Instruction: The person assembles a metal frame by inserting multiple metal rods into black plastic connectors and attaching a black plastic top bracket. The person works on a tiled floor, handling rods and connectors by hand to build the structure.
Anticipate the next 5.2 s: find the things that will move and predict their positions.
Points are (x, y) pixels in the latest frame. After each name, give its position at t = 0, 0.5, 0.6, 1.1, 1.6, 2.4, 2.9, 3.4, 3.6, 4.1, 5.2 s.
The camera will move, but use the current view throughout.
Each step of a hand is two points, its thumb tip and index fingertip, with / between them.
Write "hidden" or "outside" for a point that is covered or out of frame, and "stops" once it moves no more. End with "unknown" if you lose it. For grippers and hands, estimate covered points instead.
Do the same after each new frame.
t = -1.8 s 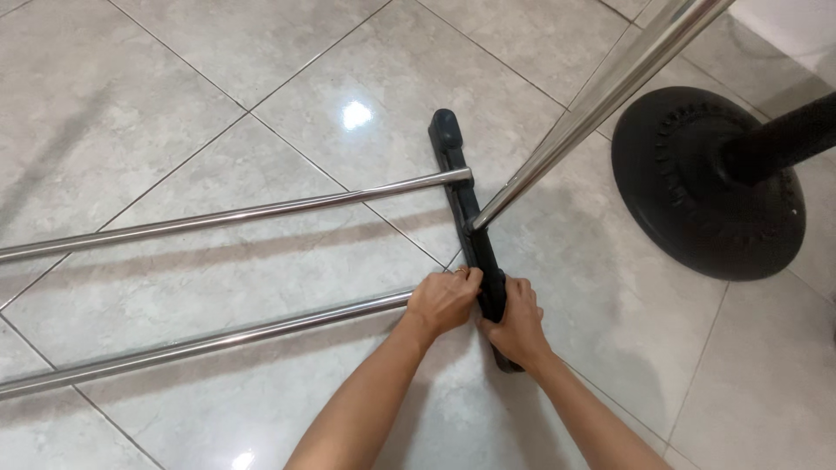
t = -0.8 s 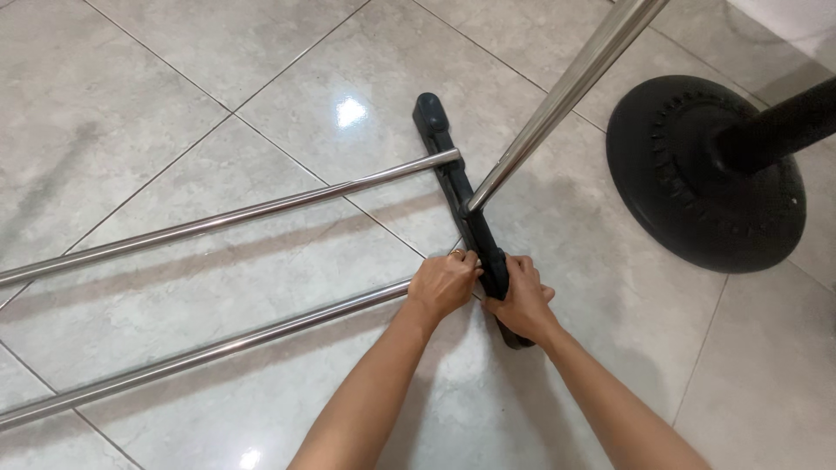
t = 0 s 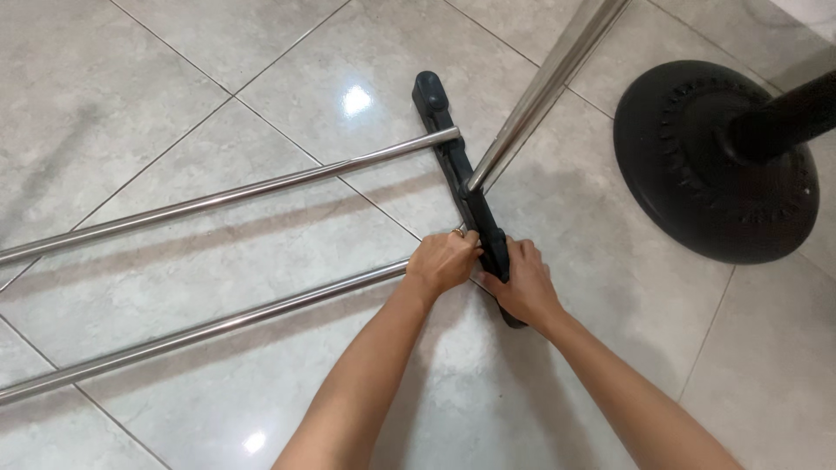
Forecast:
black plastic base foot with upright pole: (468, 196) (469, 191) (470, 190) (473, 189) (513, 200) (473, 193) (464, 190) (467, 188) (469, 187) (465, 191) (456, 193)
chrome crossbar rod: (222, 326) (234, 319) (238, 316) (251, 312) (251, 311) (247, 303) (244, 298) (246, 306) (246, 306) (246, 306) (222, 310)
chrome crossbar rod: (235, 195) (235, 195) (235, 195) (235, 195) (235, 195) (235, 195) (235, 195) (245, 183) (246, 184) (243, 187) (218, 194)
left hand: (480, 252)/(467, 247) (478, 251)/(465, 243) (477, 249)/(465, 241) (474, 250)/(466, 241) (468, 265)/(459, 255) (465, 253)/(457, 244) (458, 228)/(452, 211) (398, 159)/(408, 134) (401, 152)/(413, 137) (402, 155)/(418, 139) (430, 253)/(418, 248)
right hand: (480, 279)/(502, 243) (483, 270)/(497, 247) (483, 266)/(504, 242) (493, 258)/(518, 253) (528, 266)/(553, 260) (484, 262)/(508, 260) (464, 256)/(510, 224) (462, 181)/(471, 187) (464, 178)/(473, 183) (455, 182)/(466, 168) (507, 241)/(484, 232)

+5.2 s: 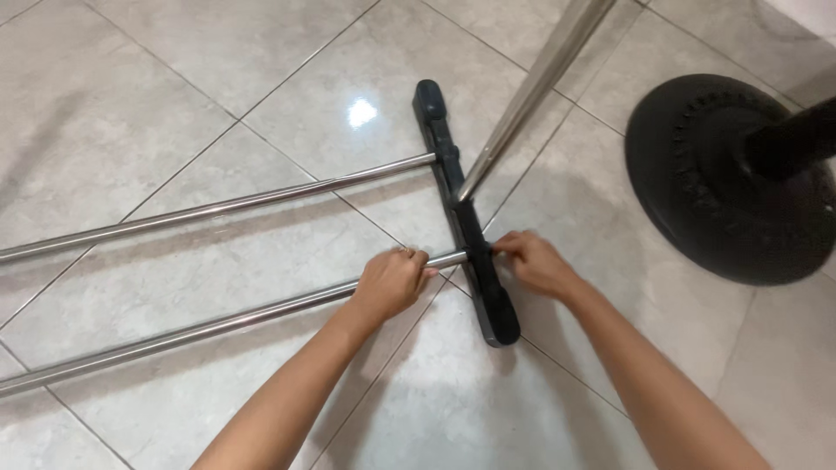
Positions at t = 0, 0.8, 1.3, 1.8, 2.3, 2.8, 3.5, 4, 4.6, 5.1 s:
black plastic base foot with upright pole: (461, 209) (459, 198) (458, 198) (456, 211) (444, 191) stops
chrome crossbar rod: (222, 325) (204, 319) (204, 319) (204, 319) (200, 325) (140, 374) outside stops
chrome crossbar rod: (222, 208) (229, 190) (210, 187) (198, 211) stops
left hand: (434, 270)/(421, 264) (353, 174)/(355, 172) (351, 177)/(345, 152) (164, 305)/(145, 270) (50, 358)/(56, 334) (19, 400)/(4, 382) outside outside outside outside
right hand: (512, 259)/(489, 249) (460, 121)/(448, 142) (463, 138)/(458, 135) (453, 269)/(470, 228) (379, 278)/(365, 267) (303, 300)/(290, 285) outside outside outside outside

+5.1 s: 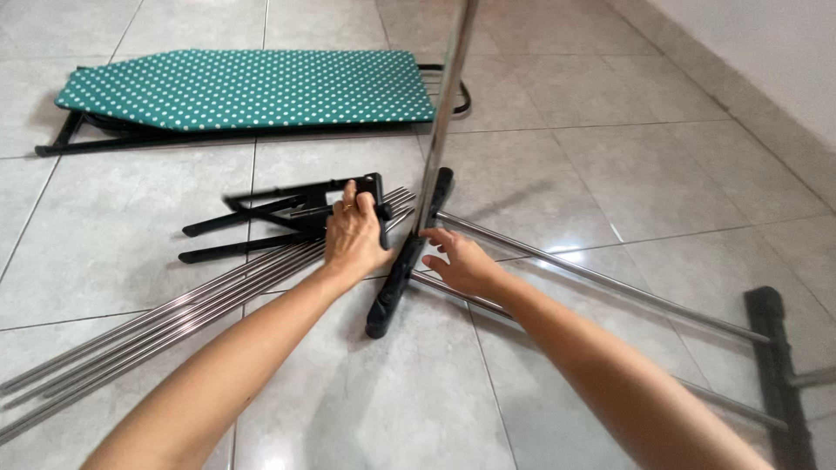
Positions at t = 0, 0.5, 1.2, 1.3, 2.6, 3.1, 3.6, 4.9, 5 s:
black plastic bracket with folding arms: (346, 196) (527, 207) (625, 163) (629, 143) outside outside outside outside outside
left hand: (392, 252)/(366, 201) (597, 214)/(531, 182) (676, 147)/(629, 121) (685, 120)/(644, 88) outside outside outside outside outside
right hand: (424, 264)/(421, 234) (558, 254)/(560, 218) (680, 157)/(672, 157) (687, 140)/(682, 139) outside outside outside outside outside

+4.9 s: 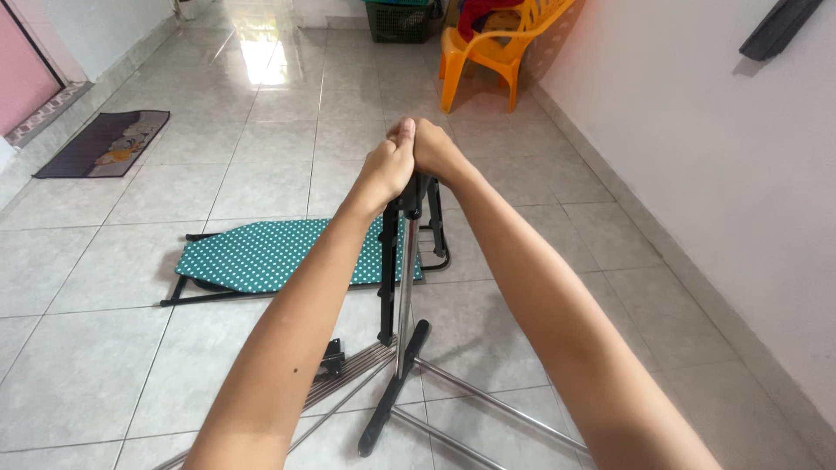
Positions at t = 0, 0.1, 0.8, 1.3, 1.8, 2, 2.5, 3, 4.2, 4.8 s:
black plastic bracket with folding arms: (411, 193) (411, 192) (409, 203) (413, 211) (402, 202) (400, 201) stops
left hand: (407, 121)/(405, 140) (409, 122)/(406, 147) (401, 140)/(402, 170) (398, 153)/(404, 180) (376, 181)/(372, 174) (382, 189)/(386, 189) (379, 197)/(392, 188) (375, 194)/(391, 184) (401, 229)/(385, 204) (414, 297)/(415, 293)
right hand: (392, 136)/(390, 132) (393, 138)/(391, 135) (397, 147)/(385, 154) (405, 157)/(387, 157) (415, 138)/(404, 139) (415, 144)/(401, 170) (415, 150)/(404, 172) (423, 154)/(407, 178) (421, 140)/(402, 152) (401, 221)/(385, 176)

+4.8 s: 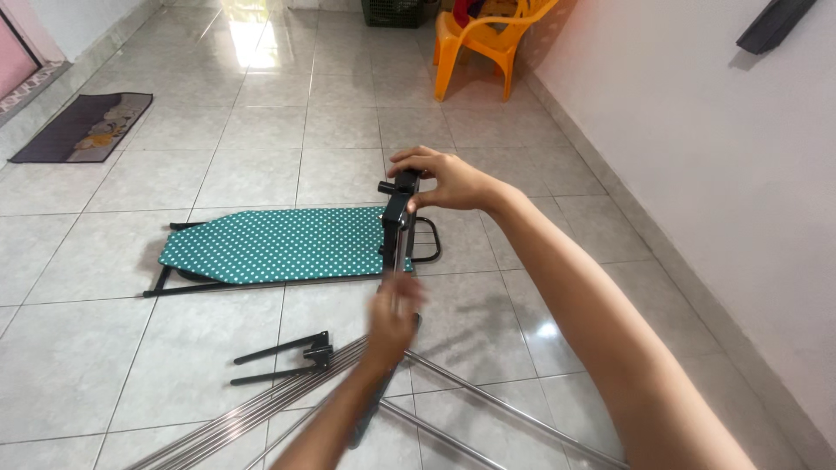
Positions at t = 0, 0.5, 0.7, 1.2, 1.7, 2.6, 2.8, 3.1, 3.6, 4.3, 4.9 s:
chrome upright pole with black foot: (397, 281) (397, 281) (397, 281) (395, 270) (394, 263) (397, 292) (398, 292) (397, 296) (397, 296) (384, 258) (391, 308)
black plastic bracket with folding arms: (400, 202) (393, 198) (391, 196) (391, 199) (390, 189) (398, 190) (400, 192) (403, 189) (402, 188) (382, 179) (373, 171)
left hand: (416, 294)/(417, 290) (391, 256)/(365, 238) (429, 274)/(410, 250) (400, 244)/(385, 224) (401, 239)/(395, 225) (418, 216)/(412, 218) (426, 234)/(416, 233) (423, 227)/(405, 247) (419, 226)/(410, 243) (431, 159)/(331, 168) (411, 175)/(329, 175)
right hand: (405, 219)/(390, 173) (392, 209)/(391, 165) (391, 209)/(394, 162) (392, 210)/(395, 163) (377, 198)/(416, 174) (381, 199)/(409, 163) (384, 199)/(411, 165) (383, 196)/(410, 167) (407, 170)/(413, 164) (419, 255)/(407, 241) (389, 232)/(372, 219)

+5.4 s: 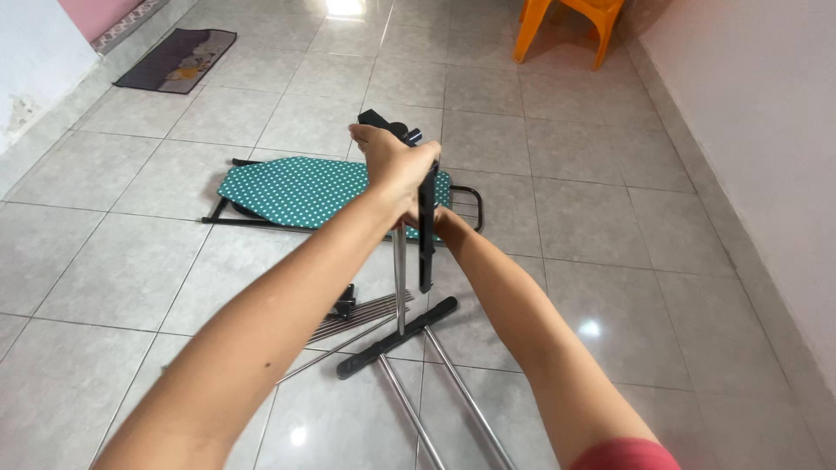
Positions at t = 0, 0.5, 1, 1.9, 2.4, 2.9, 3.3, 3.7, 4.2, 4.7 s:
chrome upright pole with black foot: (400, 261) (394, 258) (399, 268) (405, 271) (410, 277) (400, 310) (445, 233) stops
black plastic bracket with folding arms: (402, 144) (393, 152) (404, 155) (412, 160) (422, 156) (409, 156) (409, 147) stops
black plastic bracket with folding arms: (344, 304) (344, 304) (344, 304) (344, 304) (344, 304) (344, 304) (344, 304) (344, 304) (334, 293) (332, 285)
left hand: (435, 145)/(349, 125) (390, 176)/(403, 155) (401, 179)/(410, 162) (415, 180)/(421, 166) (429, 185)/(426, 133) (422, 181)/(407, 125) (352, 183)/(360, 182) (324, 281)/(329, 279) (323, 314)/(328, 311) (323, 304)/(326, 299)
right hand: (383, 211)/(383, 206) (379, 211)/(388, 205) (389, 193)/(396, 216) (390, 203)/(394, 220) (400, 211)/(408, 223) (388, 213)/(398, 223) (422, 241)/(429, 240) (377, 324)/(375, 322) (369, 321)/(370, 319) (379, 341)/(381, 339)

